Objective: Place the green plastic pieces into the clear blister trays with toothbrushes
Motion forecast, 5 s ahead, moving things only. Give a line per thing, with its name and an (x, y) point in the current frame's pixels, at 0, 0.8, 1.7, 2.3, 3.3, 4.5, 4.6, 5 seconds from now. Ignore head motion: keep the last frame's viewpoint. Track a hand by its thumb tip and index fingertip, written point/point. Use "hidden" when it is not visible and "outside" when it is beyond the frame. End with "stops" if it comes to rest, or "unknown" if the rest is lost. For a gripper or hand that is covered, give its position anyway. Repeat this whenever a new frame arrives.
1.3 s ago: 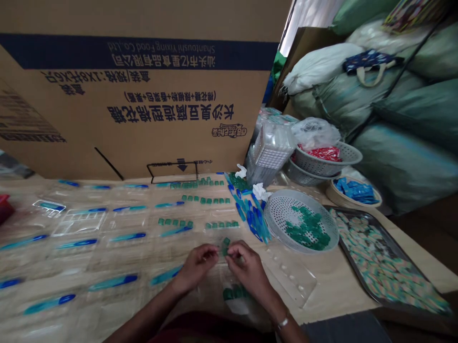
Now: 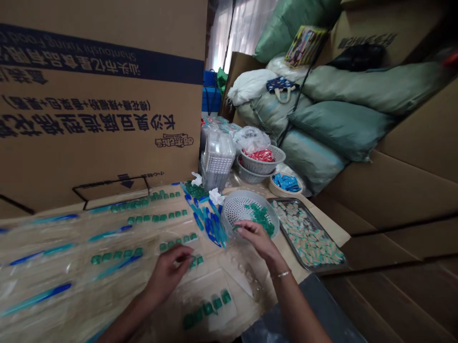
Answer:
green plastic piece: (235, 227) (186, 285) (177, 288) (165, 279) (159, 292) (171, 258) hidden hidden
left hand: (192, 257)/(195, 256) (186, 284)/(184, 283) (178, 292)/(173, 289) (156, 279)/(156, 274) (159, 289)/(158, 286) (151, 272)/(160, 266) (156, 267)/(163, 262) (165, 262)/(167, 259)
right hand: (236, 230)/(233, 227) (187, 287)/(190, 283) (178, 294)/(179, 286) (162, 275)/(168, 272) (164, 296)/(162, 301) (177, 255)/(173, 255) (205, 243)/(202, 242) (261, 236)/(256, 237)

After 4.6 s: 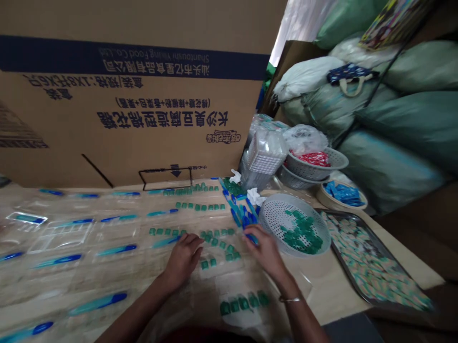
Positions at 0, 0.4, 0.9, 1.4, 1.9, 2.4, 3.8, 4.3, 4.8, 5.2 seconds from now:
clear blister tray: (291, 275) (291, 275) (291, 275) (291, 275) (291, 275) (291, 275) (291, 275) (291, 275) (291, 275) (276, 275)
green plastic piece: hidden hidden (286, 234) (251, 253) (236, 261) (226, 273) (200, 237) hidden hidden hidden
left hand: (198, 248)/(203, 246) (208, 246)/(208, 244) (237, 260)/(240, 263) (248, 261)/(245, 251) (237, 259)/(235, 254) (231, 276)/(227, 269) (188, 254)/(193, 251) (190, 244)/(198, 241) (202, 242)/(206, 236) (260, 294)/(266, 288)
right hand: (244, 237)/(241, 236) (302, 244)/(296, 244) (294, 239)/(289, 241) (258, 253)/(257, 256) (240, 262)/(241, 267) (234, 277)/(232, 283) (201, 240)/(197, 240) (239, 250)/(235, 253) (284, 278)/(283, 280) (284, 291)/(288, 295)

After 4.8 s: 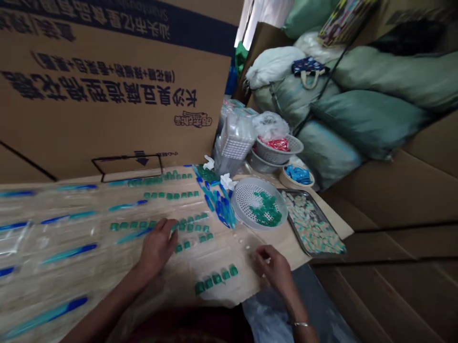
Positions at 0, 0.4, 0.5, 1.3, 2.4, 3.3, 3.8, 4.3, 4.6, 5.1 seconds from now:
clear blister tray: (250, 252) (246, 249) (246, 249) (241, 251) (216, 229) (221, 233) (222, 232) (218, 231) (217, 234) (210, 233)
green plastic piece: hidden hidden hidden hidden (239, 230) hidden hidden (241, 231) (238, 237) (229, 234)
left hand: (175, 231)/(180, 224) (232, 267)/(237, 261) (231, 274)/(239, 261) (230, 240)/(227, 230) (215, 232)/(208, 227) (209, 235)/(205, 223) (210, 234)/(205, 222) (210, 233)/(205, 224) (210, 235)/(207, 224) (199, 232)/(197, 223)
right hand: (252, 250)/(251, 252) (252, 261)/(255, 263) (253, 261)/(256, 264) (251, 267)/(248, 272) (245, 232)/(246, 234) (247, 235)/(241, 233) (251, 230)/(246, 229) (246, 235)/(241, 230) (241, 242)/(239, 239) (260, 192)/(256, 191)

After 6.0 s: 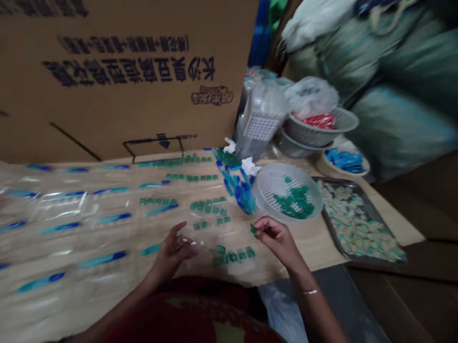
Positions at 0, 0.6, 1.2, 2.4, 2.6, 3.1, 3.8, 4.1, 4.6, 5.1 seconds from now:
clear blister tray: (200, 248) hidden hidden hidden hidden hidden (186, 269) (186, 265) (201, 255) (193, 260)
green plastic piece: (254, 230) (215, 254) (223, 250) (231, 249) (229, 248) (225, 250) (206, 255) stops
left hand: (195, 246)/(186, 224) (218, 260)/(214, 259) (218, 251)/(222, 258) (228, 251)/(227, 252) (223, 250)/(220, 252) (227, 251)/(224, 243) (188, 251)/(190, 246) (189, 253)/(188, 248) (187, 251)/(189, 250) (181, 245)/(185, 244)
right hand: (254, 231)/(255, 229) (218, 258)/(219, 257) (229, 254)/(225, 257) (238, 251)/(234, 256) (238, 253)/(232, 259) (230, 250)/(226, 253) (210, 257)/(209, 259) (205, 259)/(204, 264) (221, 241)/(222, 238) (290, 181)/(285, 181)

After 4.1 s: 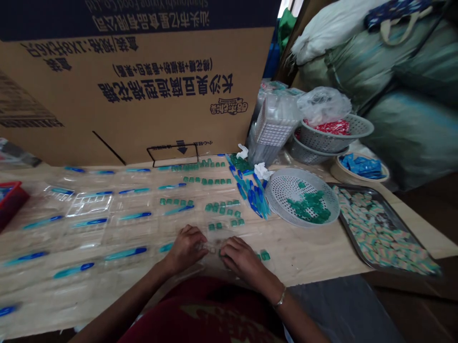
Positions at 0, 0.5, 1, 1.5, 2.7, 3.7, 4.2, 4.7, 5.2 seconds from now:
clear blister tray: (209, 255) (223, 246) (216, 250) (216, 250) (205, 256) (213, 256) stops
green plastic piece: hidden hidden hidden (224, 232) (213, 249) stops
green plastic piece: hidden hidden hidden hidden hidden (277, 207) (317, 201) hidden hidden
green plastic piece: hidden hidden hidden hidden hidden hidden hidden (307, 195) (277, 208)
left hand: (207, 249)/(207, 244) (206, 246)/(208, 245) (201, 239)/(205, 238) (225, 227)/(228, 222) (200, 242)/(204, 241) (238, 233)/(240, 233) (210, 229)/(209, 227) (215, 228)/(215, 228) (221, 229)/(221, 226)
right hand: (223, 255)/(223, 260) (239, 238)/(239, 236) (306, 184)/(300, 185) (228, 232)/(229, 236) (216, 252)/(215, 253) (281, 208)/(277, 208) (318, 202)/(312, 201) (305, 198)/(305, 201) (276, 211)/(277, 208)

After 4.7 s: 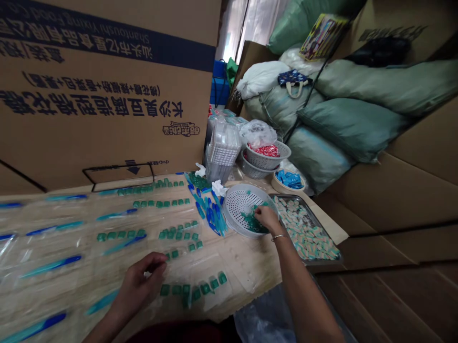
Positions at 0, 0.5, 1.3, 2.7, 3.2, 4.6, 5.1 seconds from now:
green plastic piece: (255, 211) (229, 229) (163, 280) (150, 294) (150, 294) hidden hidden
green plastic piece: hidden hidden hidden (250, 215) (253, 215) (164, 281) (166, 284)
left hand: (165, 265)/(166, 264) (171, 265)/(172, 261) (157, 283)/(155, 278) (146, 283)/(140, 280) (149, 277)/(148, 272) (165, 286)/(169, 279) (162, 292)/(172, 282)
right hand: (254, 213)/(255, 215) (229, 232)/(229, 229) (163, 285)/(167, 279) (252, 214)/(250, 210) (250, 219)/(248, 215) (175, 277)/(167, 282) (169, 282)/(171, 279)

